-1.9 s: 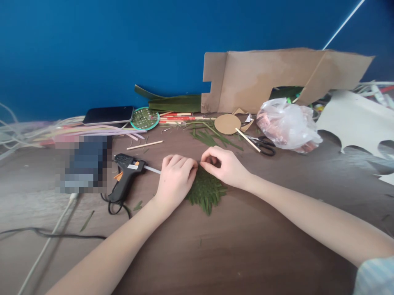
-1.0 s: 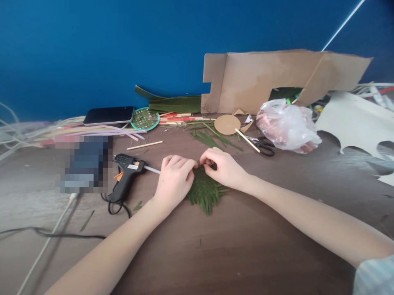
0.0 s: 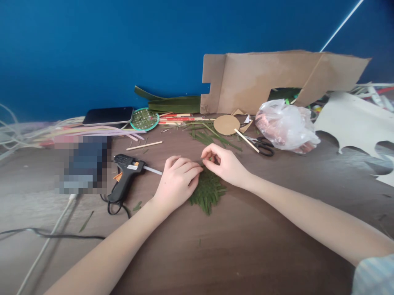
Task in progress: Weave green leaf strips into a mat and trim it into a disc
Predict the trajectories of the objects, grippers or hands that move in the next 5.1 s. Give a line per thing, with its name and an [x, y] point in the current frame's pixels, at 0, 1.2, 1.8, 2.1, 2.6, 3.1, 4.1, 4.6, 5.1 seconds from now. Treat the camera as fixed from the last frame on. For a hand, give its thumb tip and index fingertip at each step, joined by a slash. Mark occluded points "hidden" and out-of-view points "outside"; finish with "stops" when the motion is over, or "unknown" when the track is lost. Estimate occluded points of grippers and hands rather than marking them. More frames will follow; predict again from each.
left hand: [197, 172]/[204, 171] [194, 170]/[200, 168] [191, 169]/[198, 167] stops

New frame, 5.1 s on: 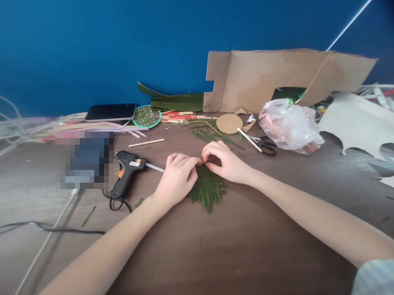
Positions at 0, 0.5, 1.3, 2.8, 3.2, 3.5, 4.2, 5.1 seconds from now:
left hand: [192, 167]/[201, 166] [193, 168]/[203, 167] [196, 169]/[201, 166] [195, 171]/[205, 169] [194, 172]/[209, 165] [194, 170]/[208, 163] [194, 170]/[203, 163] [194, 170]/[203, 164]
right hand: [209, 164]/[207, 164] [208, 164]/[207, 164] [208, 161]/[206, 160] [209, 155]/[219, 161] [204, 155]/[210, 162] [209, 150]/[209, 160] [209, 166]/[208, 162] [210, 164]/[209, 164]

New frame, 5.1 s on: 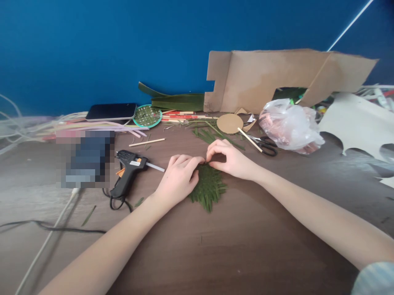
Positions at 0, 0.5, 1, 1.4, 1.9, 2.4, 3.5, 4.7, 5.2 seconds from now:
left hand: [194, 170]/[203, 164] [194, 170]/[204, 164] [195, 170]/[205, 166] [195, 170]/[206, 166] [195, 169]/[206, 165] [195, 169]/[206, 166] [197, 171]/[207, 164] [196, 174]/[212, 166] [197, 173]/[212, 166]
right hand: [210, 164]/[210, 164] [209, 162]/[209, 163] [214, 159]/[209, 156] [208, 153]/[217, 159] [208, 157]/[219, 161] [210, 160]/[218, 163] [213, 162]/[221, 162] [209, 159]/[216, 162] [208, 157]/[212, 164]

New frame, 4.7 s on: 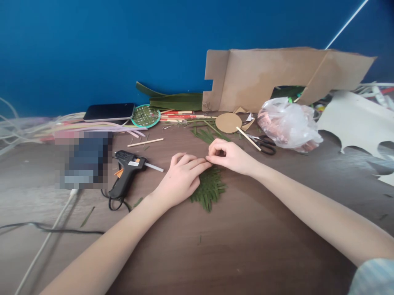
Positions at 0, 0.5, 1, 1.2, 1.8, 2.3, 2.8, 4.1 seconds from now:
right hand: [207, 159]/[215, 162] [207, 157]/[210, 164] [217, 157]/[216, 159] [212, 158]/[220, 160] [212, 160]/[219, 162] [207, 158]/[212, 162] [214, 157]/[214, 160] [207, 160]/[211, 163]

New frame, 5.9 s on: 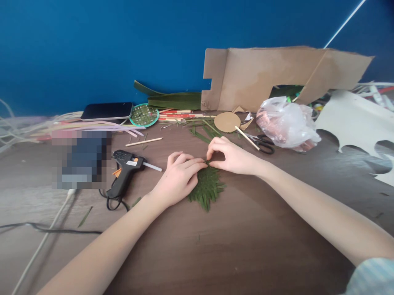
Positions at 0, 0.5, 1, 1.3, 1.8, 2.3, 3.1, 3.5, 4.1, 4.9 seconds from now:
right hand: [212, 163]/[211, 162] [211, 163]/[211, 162] [211, 163]/[211, 161] [210, 164]/[212, 161] [210, 164]/[212, 161] [208, 155]/[213, 159] [210, 158]/[211, 160] [210, 158]/[211, 158] [209, 158]/[207, 156] [217, 159]/[214, 159]

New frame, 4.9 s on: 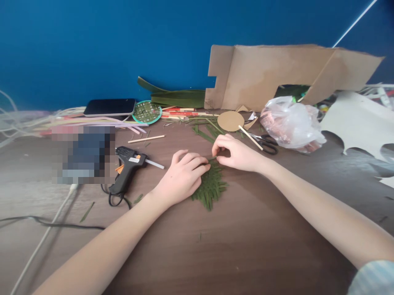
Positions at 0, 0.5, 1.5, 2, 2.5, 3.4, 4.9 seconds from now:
left hand: [198, 173]/[210, 170] [198, 173]/[210, 169] [198, 172]/[213, 163] [198, 171]/[213, 163] [196, 171]/[211, 163] [196, 171]/[208, 164] [198, 172]/[210, 167]
right hand: [220, 158]/[217, 158] [220, 158]/[217, 159] [208, 156]/[213, 160] [210, 152]/[212, 162] [212, 152]/[212, 160] [217, 162]/[213, 161] [215, 162]/[216, 160]

